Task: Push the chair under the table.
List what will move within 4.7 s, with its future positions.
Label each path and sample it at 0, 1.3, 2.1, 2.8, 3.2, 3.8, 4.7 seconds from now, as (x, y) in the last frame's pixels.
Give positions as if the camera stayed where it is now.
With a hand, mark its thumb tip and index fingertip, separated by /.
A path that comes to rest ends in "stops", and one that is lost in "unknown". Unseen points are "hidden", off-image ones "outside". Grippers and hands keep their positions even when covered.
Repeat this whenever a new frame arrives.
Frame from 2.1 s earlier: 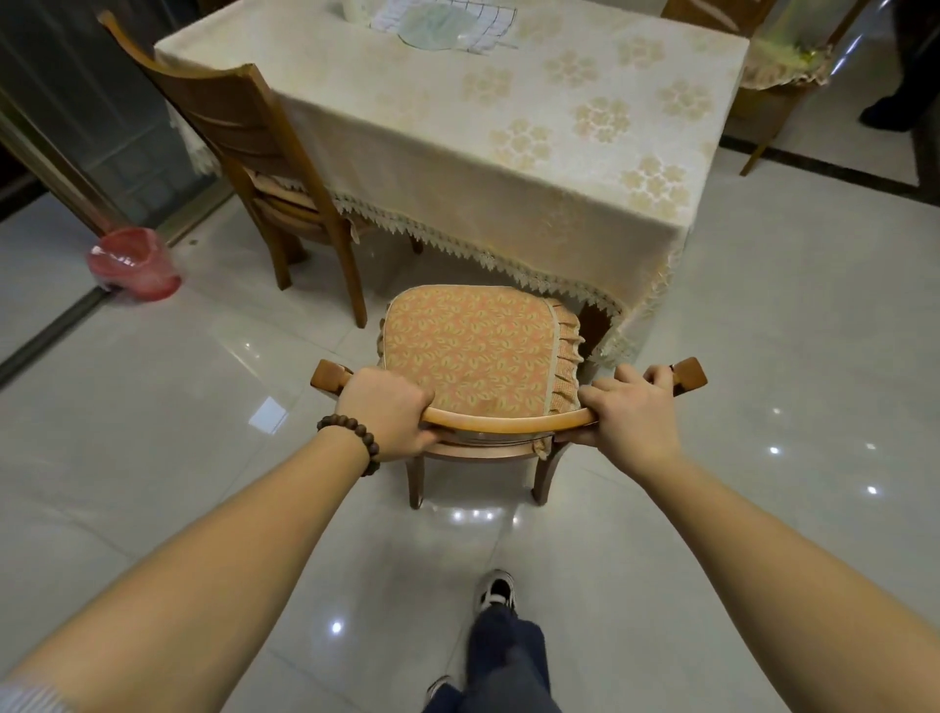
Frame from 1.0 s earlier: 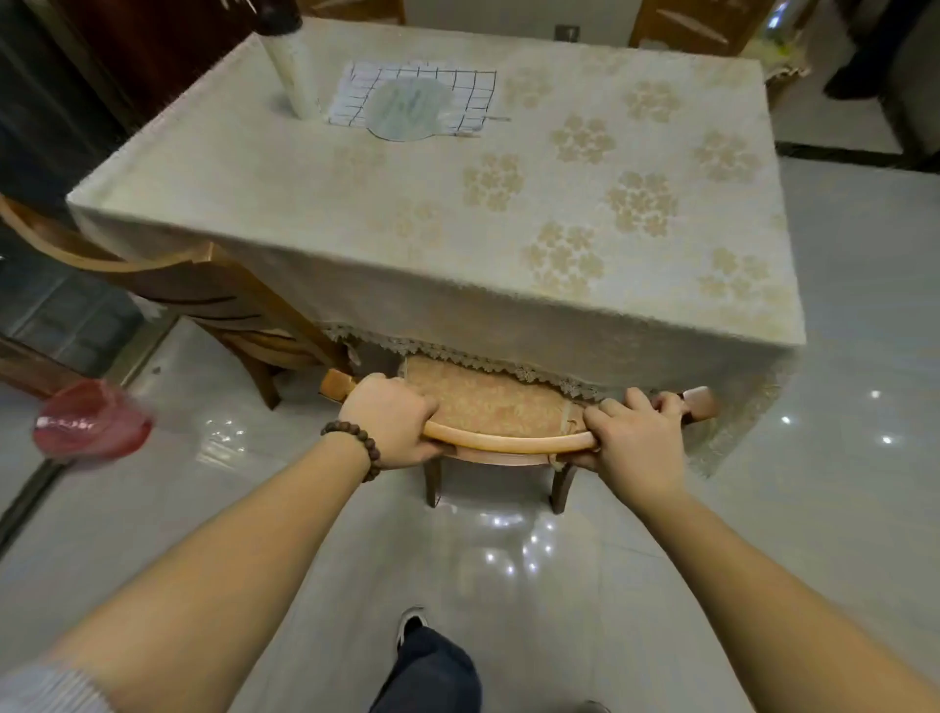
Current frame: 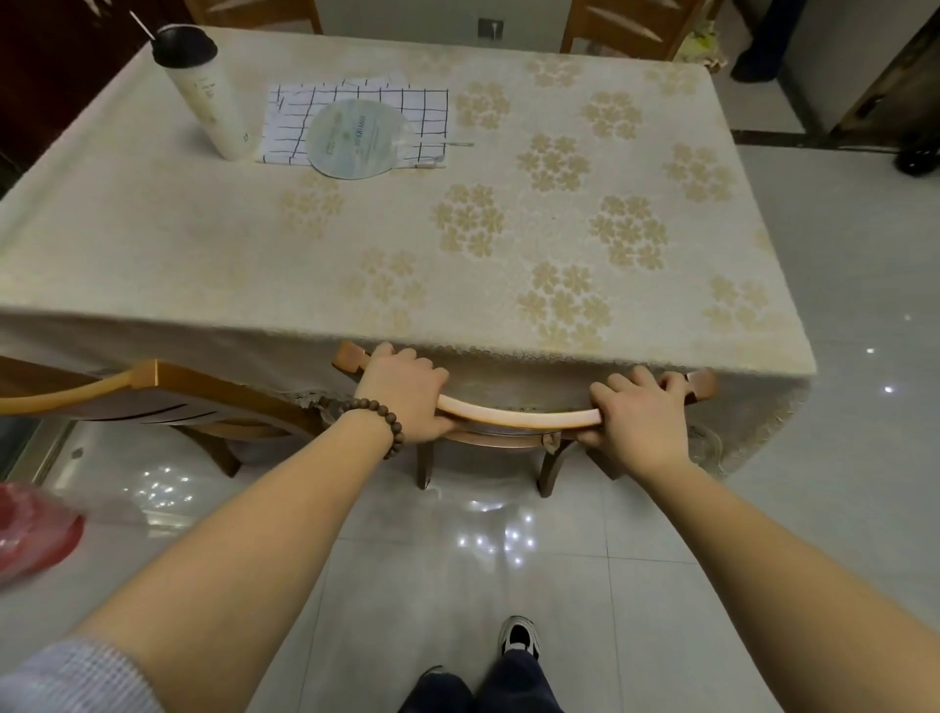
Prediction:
wooden chair with peach cushion: (507, 426) outside stops
left hand: (461, 417)/(431, 390) outside outside outside (935, 80)/(894, 76) outside/(757, 2) outside
right hand: (578, 436)/(605, 412) outside outside outside outside outside outside

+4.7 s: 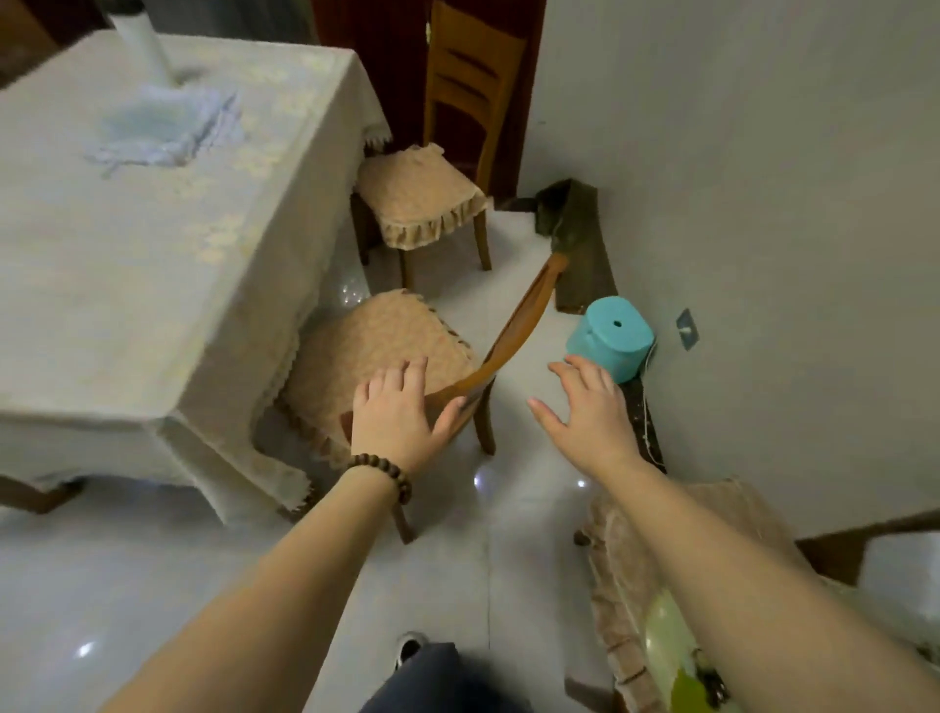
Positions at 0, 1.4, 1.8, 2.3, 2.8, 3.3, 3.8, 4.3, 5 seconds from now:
wooden chair with peach cushion: (419, 357) (401, 317) (403, 274) (411, 276) (429, 289) (430, 291) (407, 291) (359, 293) (316, 294)
left hand: (460, 393)/(422, 353) (431, 319)/(392, 338) (444, 259)/(412, 279) (441, 256)/(410, 275) (469, 263)/(441, 286) (484, 245)/(457, 282) (449, 242)/(407, 277) (378, 235)/(338, 273) (316, 237)/(277, 275)
right hand: (531, 395)/(550, 360) (454, 304)/(470, 286) (459, 246)/(469, 237) (476, 237)/(471, 216) (490, 237)/(485, 213) (485, 230)/(469, 209) (451, 229)/(437, 212) (386, 226)/(371, 207) (329, 221)/(324, 205)

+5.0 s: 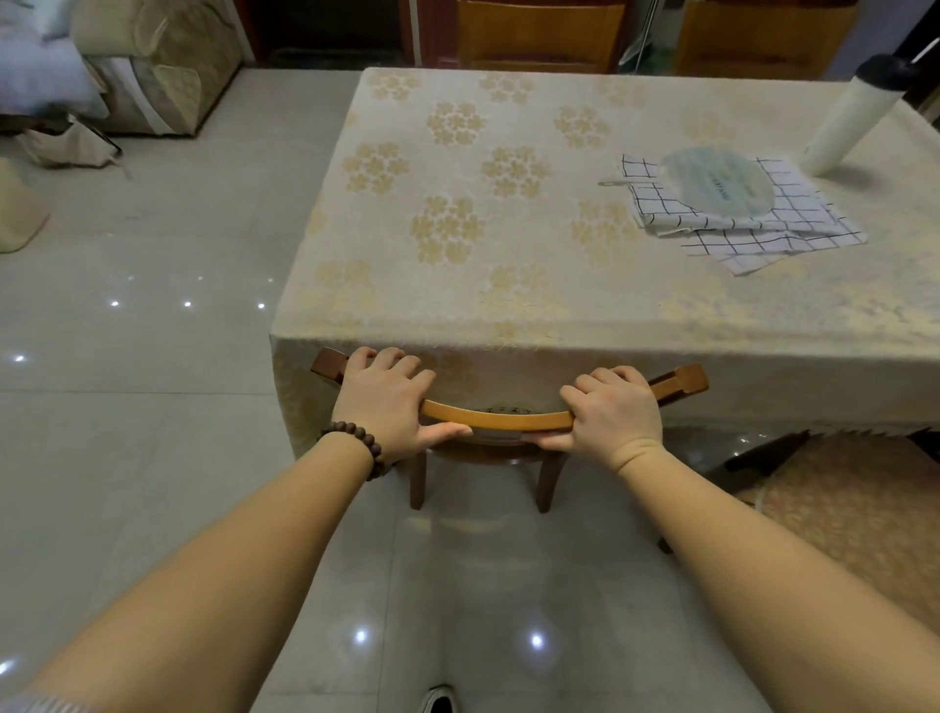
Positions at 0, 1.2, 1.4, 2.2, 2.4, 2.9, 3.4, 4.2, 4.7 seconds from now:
wooden chair with peach cushion: (867, 522) (867, 522) (867, 522) (867, 522) (867, 522) (896, 571) (883, 573) (850, 565) (798, 569)
left hand: (468, 422)/(426, 384) (846, 611)/(801, 539) outside outside outside outside outside outside outside
right hand: (530, 431)/(582, 414) outside outside outside outside outside outside outside outside

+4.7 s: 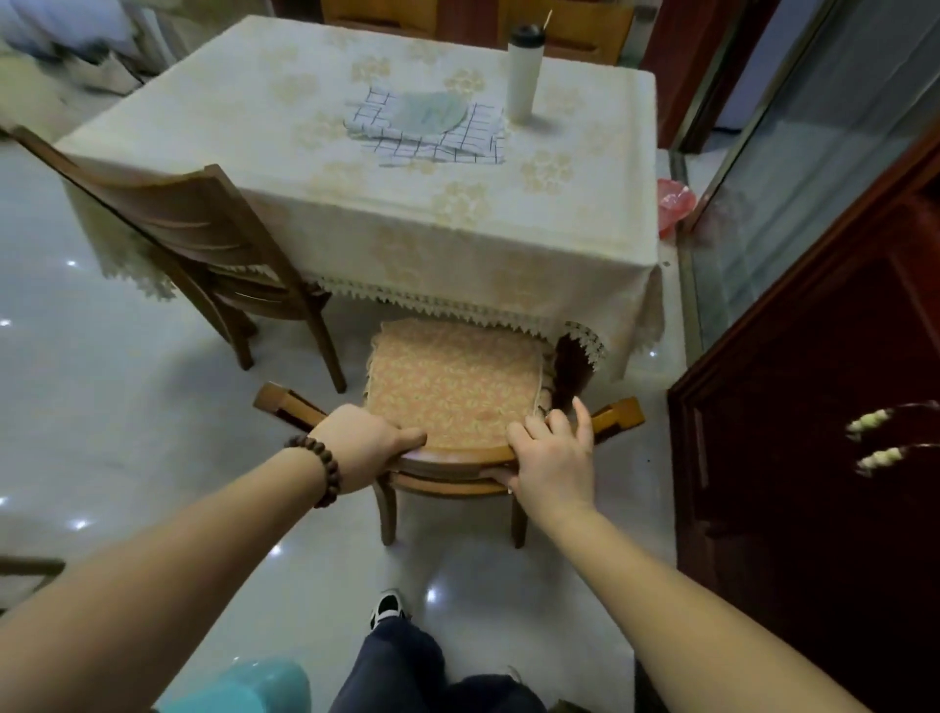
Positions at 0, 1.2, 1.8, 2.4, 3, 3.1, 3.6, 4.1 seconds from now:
wooden chair with peach cushion: (458, 434) (442, 435) (449, 398) (451, 366) (453, 344) (452, 339) (453, 327) (452, 323)
left hand: (393, 443)/(419, 430) (382, 479)/(339, 461) (392, 405)/(361, 380) (393, 314)/(372, 301) (401, 271)/(380, 256) (401, 261)/(378, 247) (395, 244)/(382, 227) (397, 234)/(386, 214)
right hand: (496, 477)/(518, 444) (484, 488)/(498, 461) (485, 412)/(499, 389) (469, 333)/(490, 315) (468, 287)/(488, 272) (465, 275)/(488, 263) (459, 254)/(478, 246) (455, 252)/(477, 238)

